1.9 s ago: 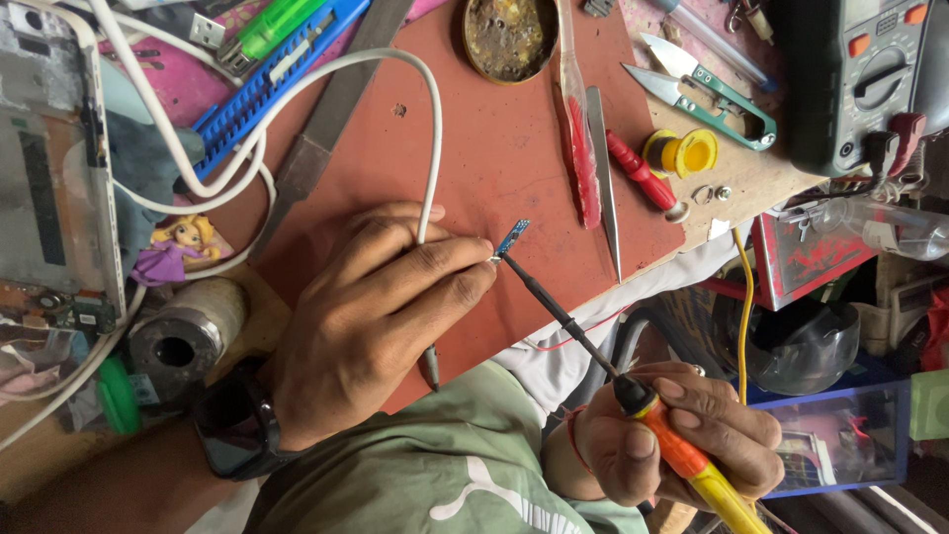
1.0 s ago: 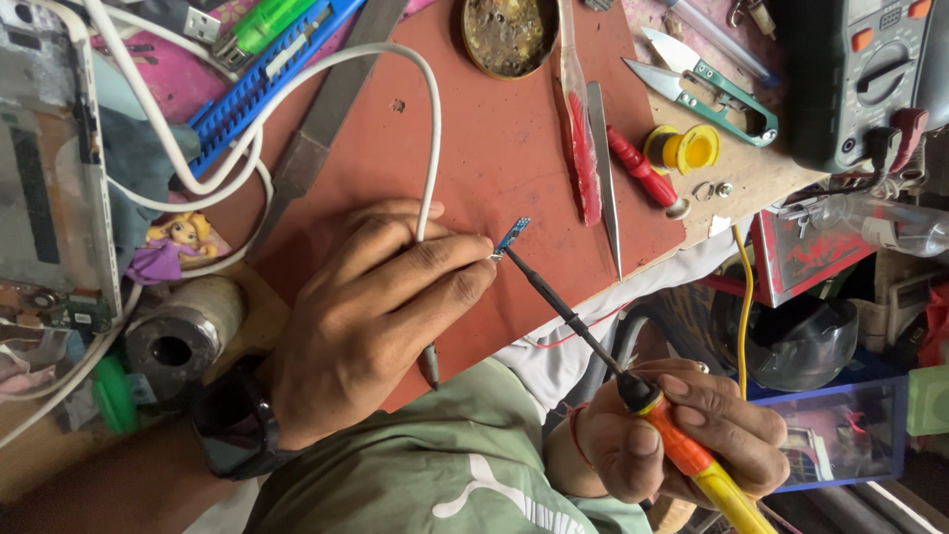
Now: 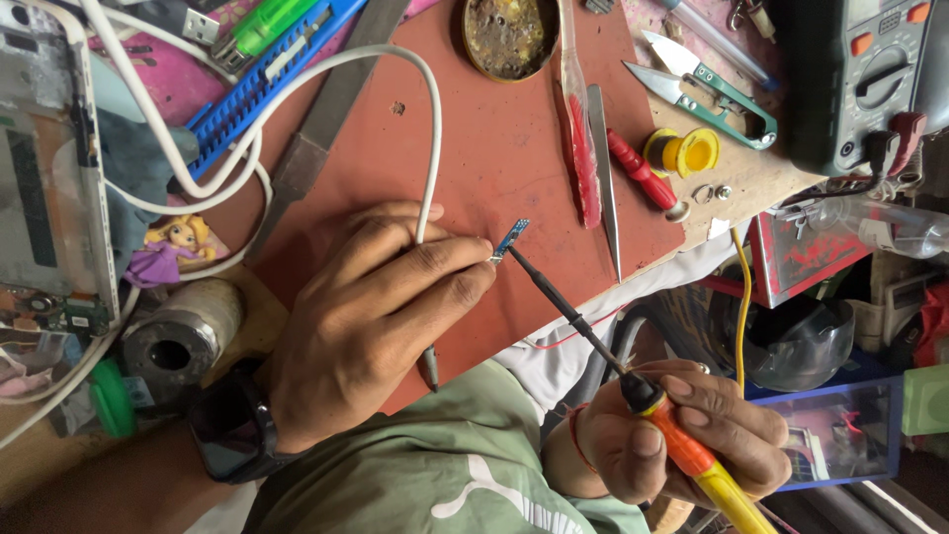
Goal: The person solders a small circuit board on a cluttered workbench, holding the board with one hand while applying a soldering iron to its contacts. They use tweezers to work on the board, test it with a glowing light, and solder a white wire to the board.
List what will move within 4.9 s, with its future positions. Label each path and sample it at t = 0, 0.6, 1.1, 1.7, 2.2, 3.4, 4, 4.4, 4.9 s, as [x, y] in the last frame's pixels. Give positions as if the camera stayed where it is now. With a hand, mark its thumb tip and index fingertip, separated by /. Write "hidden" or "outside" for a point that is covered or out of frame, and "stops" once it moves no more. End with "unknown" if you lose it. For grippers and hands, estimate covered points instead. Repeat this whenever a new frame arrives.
soldering iron with orange and yellow handle: [642, 395] [640, 396] [648, 406] outside outside outside hidden hidden hidden
metal tweezers: [605, 179] [605, 179] [605, 179] [605, 179] [605, 179] [605, 179] [643, 199] [737, 257] [790, 325]
small blue circuit board: [510, 239] [510, 238] [510, 239] [493, 228] [484, 219] [505, 227] [513, 239] stops
white USB cable: [433, 86] [433, 85] [434, 86] [402, 73] [398, 69] [419, 62] [432, 71] [431, 84] [430, 89]
left hand: [467, 294]/[486, 260] [462, 294]/[484, 258] [463, 293]/[485, 258] [436, 262]/[469, 247] [427, 250]/[464, 234] [437, 272]/[478, 255] [449, 288]/[489, 263] [451, 297]/[492, 261] [456, 302]/[492, 257]
right hand: [669, 418]/[710, 427] [667, 418]/[709, 429] [676, 441]/[712, 439] outside outside [865, 207]/[919, 217] [675, 250]/[700, 256] [684, 245]/[736, 250] [761, 356]/[780, 342]

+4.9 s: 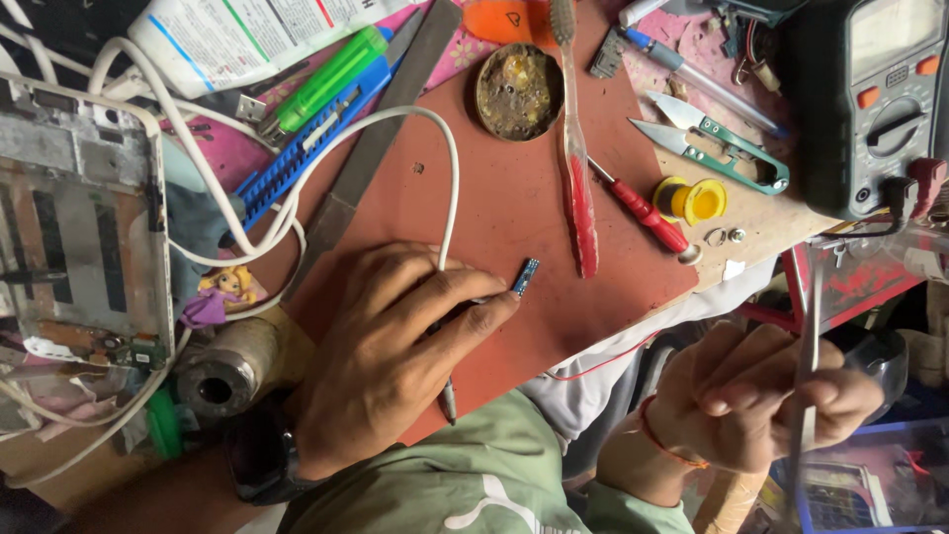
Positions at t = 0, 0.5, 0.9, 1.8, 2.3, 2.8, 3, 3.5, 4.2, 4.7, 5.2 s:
metal tweezers: [807, 371] [659, 371] [638, 362] [640, 361] [638, 363] [638, 360] [637, 359] [636, 359] [633, 361] [652, 363] [635, 364]
right hand: [785, 398]/[806, 383] [649, 370]/[644, 349] [625, 376]/[620, 333] [626, 377]/[622, 334] [622, 375]/[620, 337] [626, 373]/[622, 331] [624, 374]/[622, 331] [624, 378]/[621, 335] [619, 377]/[616, 336] [635, 379]/[631, 342] [617, 378]/[616, 346]

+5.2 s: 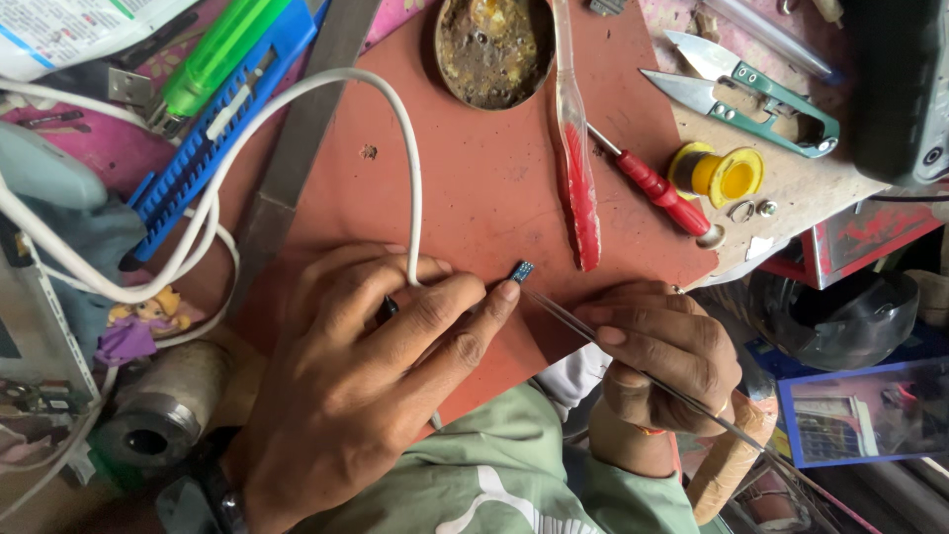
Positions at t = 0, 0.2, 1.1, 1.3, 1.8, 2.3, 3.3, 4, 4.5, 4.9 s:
white USB cable: [405, 116] [405, 116] [400, 119] [397, 119] [394, 120] [388, 121] [387, 122] [385, 125] [389, 126] [394, 122]
left hand: [458, 355]/[505, 282] [457, 351]/[505, 281] [450, 357]/[504, 282] [448, 357]/[505, 283] [451, 361]/[505, 286] [452, 362]/[502, 288] [448, 340]/[505, 287] [455, 350]/[498, 298] [460, 363]/[490, 303] [459, 347]/[485, 301]

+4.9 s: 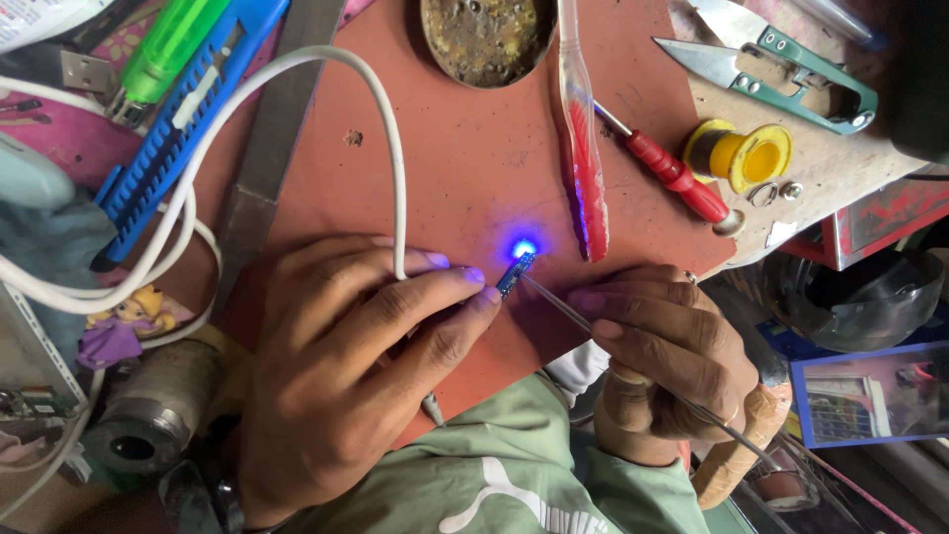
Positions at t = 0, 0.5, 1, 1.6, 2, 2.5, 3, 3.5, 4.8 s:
metal tweezers: [648, 369] [647, 383] [651, 375] [653, 360] [669, 361] [667, 358] [667, 359] [665, 357] [673, 341]
white USB cable: [385, 104] [393, 98] [415, 82] stops
right hand: [616, 356]/[619, 331] [607, 370]/[611, 338] [618, 370]/[618, 329] [632, 358]/[635, 319] [639, 360]/[652, 319] [638, 357]/[650, 319] [644, 358]/[652, 318] [646, 352]/[649, 316] [651, 329]/[646, 303]

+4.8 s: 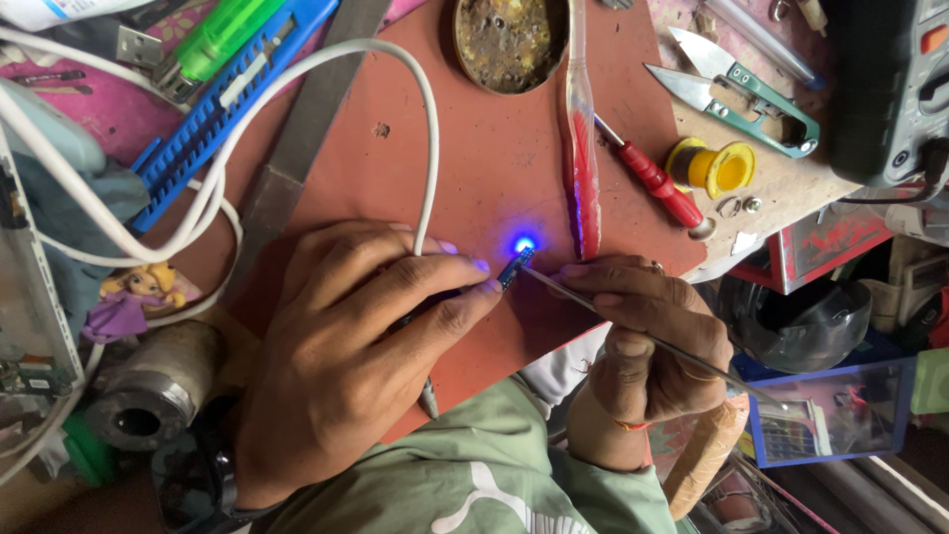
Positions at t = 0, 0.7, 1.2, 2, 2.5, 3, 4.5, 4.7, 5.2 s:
metal tweezers: [652, 338] [646, 339] [645, 337] [644, 342] [637, 341] stops
right hand: [633, 325]/[627, 305] [632, 330]/[625, 302] [631, 339]/[629, 308] [630, 343]/[630, 314] [624, 330]/[623, 312] [628, 337]/[624, 312] [623, 337]/[621, 313] stops

